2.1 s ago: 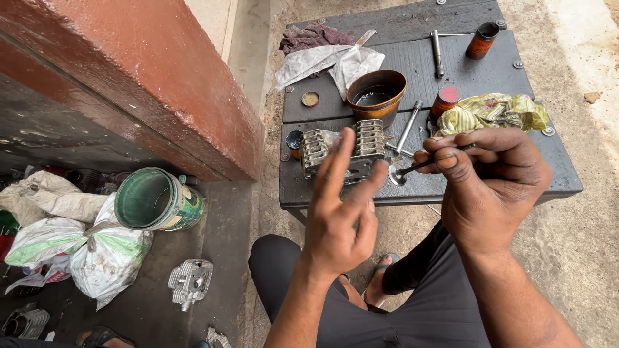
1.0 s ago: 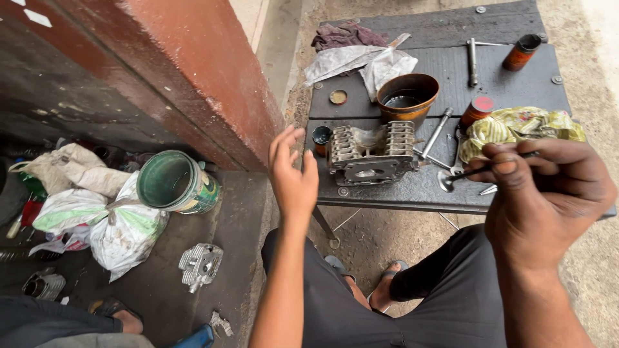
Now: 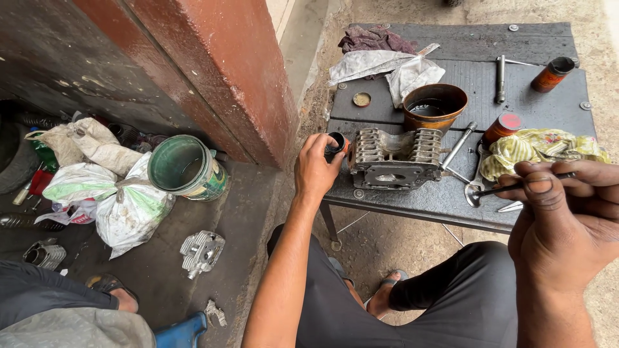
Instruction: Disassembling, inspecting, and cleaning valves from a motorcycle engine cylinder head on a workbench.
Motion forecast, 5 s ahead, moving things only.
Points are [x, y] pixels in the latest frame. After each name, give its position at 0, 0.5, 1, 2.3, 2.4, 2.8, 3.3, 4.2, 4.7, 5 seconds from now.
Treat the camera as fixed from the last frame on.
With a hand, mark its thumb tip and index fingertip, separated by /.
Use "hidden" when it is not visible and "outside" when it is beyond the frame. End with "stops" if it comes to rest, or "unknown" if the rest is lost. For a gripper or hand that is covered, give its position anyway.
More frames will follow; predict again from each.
engine valve with dark stem: [515, 187] [513, 187] [505, 189] [492, 195] stops
left hand: [342, 155]/[333, 146] [343, 152]/[339, 140] [341, 150]/[333, 133] [425, 237]/[452, 196] [419, 234]/[448, 199] [444, 248]/[462, 187] [425, 233]/[457, 197] [418, 225]/[451, 192] [399, 212]/[452, 203] [419, 226]/[450, 187]
right hand: [540, 176]/[557, 181] [538, 177]/[555, 184] [537, 173]/[552, 182] [520, 186]/[532, 181] [523, 186]/[533, 183] [527, 189]/[537, 184] [527, 186]/[537, 185] [523, 184]/[542, 184] stops

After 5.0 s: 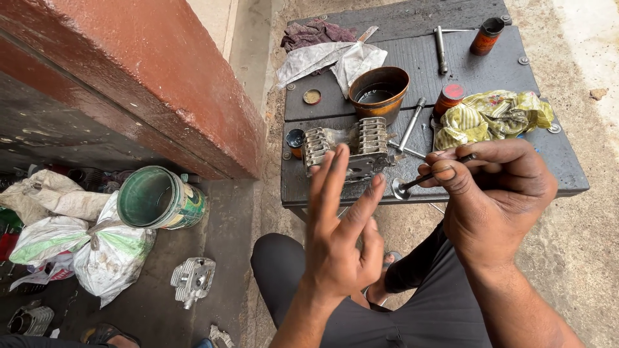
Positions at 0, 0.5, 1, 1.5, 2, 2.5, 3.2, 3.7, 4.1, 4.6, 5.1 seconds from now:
left hand: [368, 219]/[379, 178] [370, 227]/[385, 194] [390, 261]/[390, 216] [382, 247]/[380, 210] [377, 228]/[376, 189] [361, 212]/[374, 187] [377, 225]/[376, 180] [371, 217]/[388, 195] [391, 228]/[385, 180] [369, 209]/[383, 191] [359, 210]/[365, 189]
right hand: [447, 160]/[466, 157] [448, 159]/[464, 159] [438, 168]/[456, 164] [440, 167]/[455, 164] [448, 162]/[465, 161] [440, 159]/[460, 157] [437, 162]/[456, 156] [434, 161]/[458, 156] [435, 162]/[458, 160] [434, 161]/[459, 158] [447, 156]/[470, 155]

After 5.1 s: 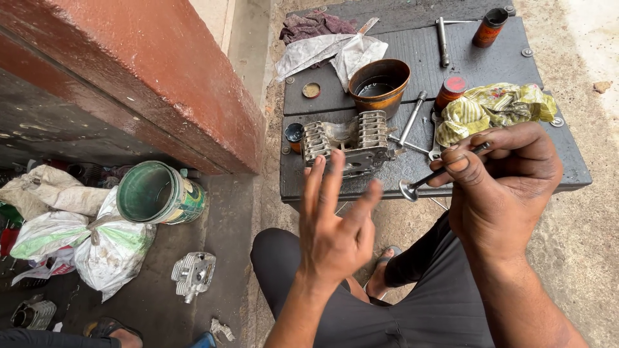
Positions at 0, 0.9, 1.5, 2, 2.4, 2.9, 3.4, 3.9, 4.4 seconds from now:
engine valve with dark stem: [440, 172] [431, 177] [415, 197] [427, 191] [415, 129] [404, 76] [397, 39] [417, 53] [528, 87]
yellow and white striped rag: [493, 109] [493, 109] [493, 109] [493, 109] [493, 109] [493, 109] [493, 109] [493, 109] [512, 117]
left hand: [364, 205]/[371, 183] [390, 235]/[383, 190] [376, 259]/[359, 163] [375, 258]/[364, 179] [353, 119]/[332, 81] [352, 121]/[336, 82] [349, 120]/[333, 80] [348, 115]/[335, 82] [469, 141]/[470, 125]
right hand: [458, 150]/[481, 150] [454, 157]/[467, 156] [431, 189]/[455, 188] [448, 189]/[478, 178] [391, 83]/[397, 71] [382, 77]/[387, 70] [410, 34]/[418, 33] [433, 50]/[434, 55] [520, 110]/[522, 115]

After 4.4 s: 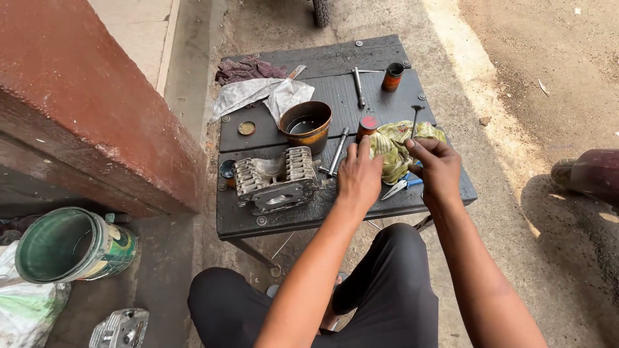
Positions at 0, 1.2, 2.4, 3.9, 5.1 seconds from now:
engine valve with dark stem: [414, 124] [360, 182] [382, 183] [367, 164] hidden
yellow and white striped rag: [399, 147] [391, 179] [395, 174] [406, 208] [413, 177]
left hand: [378, 167]/[378, 154] [368, 185]/[367, 187] [388, 193]/[383, 191] [370, 168]/[367, 169] [422, 157]/[409, 149]
right hand: [411, 142]/[414, 145] [376, 214]/[376, 203] [384, 210]/[389, 197] [394, 216]/[391, 207] [470, 203]/[464, 206]

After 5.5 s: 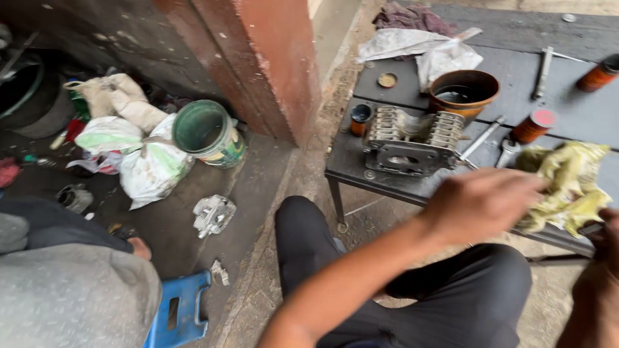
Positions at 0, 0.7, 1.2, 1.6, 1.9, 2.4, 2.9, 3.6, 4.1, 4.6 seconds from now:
engine valve with dark stem: hidden [452, 124] [436, 124] [435, 126] [434, 133] [435, 125] [424, 128] hidden hidden hidden
finned metal cylinder head: [413, 142] [424, 124] [433, 123] [432, 124] [431, 123] [431, 122] [430, 122] [437, 127] [449, 139] [440, 144]
left hand: [529, 197]/[532, 180] [432, 108]/[417, 95] [438, 94]/[424, 90] [437, 93]/[421, 89] [437, 92]/[422, 88] [436, 90]/[419, 90] [437, 93]/[419, 91] [446, 103]/[423, 99] [467, 181]/[450, 130] [446, 169]/[453, 144]
right hand: [612, 234]/[594, 232] [435, 131]/[464, 124] [427, 124]/[450, 128] [421, 126]/[445, 131] [413, 136]/[440, 137] [403, 157]/[436, 143] [401, 162]/[427, 135] [445, 146]/[465, 133] [480, 151]/[485, 129] [451, 136]/[461, 106]

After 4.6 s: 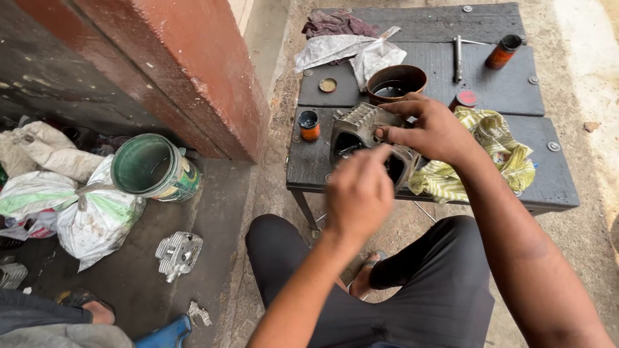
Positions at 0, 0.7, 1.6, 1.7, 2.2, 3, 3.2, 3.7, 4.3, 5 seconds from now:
finned metal cylinder head: [372, 143] [377, 148] [381, 151] [380, 150] [382, 145] [384, 132] [379, 132] [376, 133] stops
left hand: [380, 165]/[380, 142] [343, 133]/[338, 115] [369, 107]/[375, 99] [383, 107]/[383, 104] [380, 149]/[356, 97] [390, 153]/[387, 104] [384, 148]/[380, 106] [381, 152]/[383, 108] [381, 151]/[381, 109] [370, 154]/[378, 104]
right hand: [378, 135]/[383, 106] [394, 146]/[401, 119] [420, 148]/[411, 126] [418, 141]/[412, 116] [419, 167]/[416, 129] [395, 157]/[412, 116] [393, 160]/[410, 122] [394, 160]/[411, 123] [394, 160]/[411, 123] [418, 171]/[439, 130]

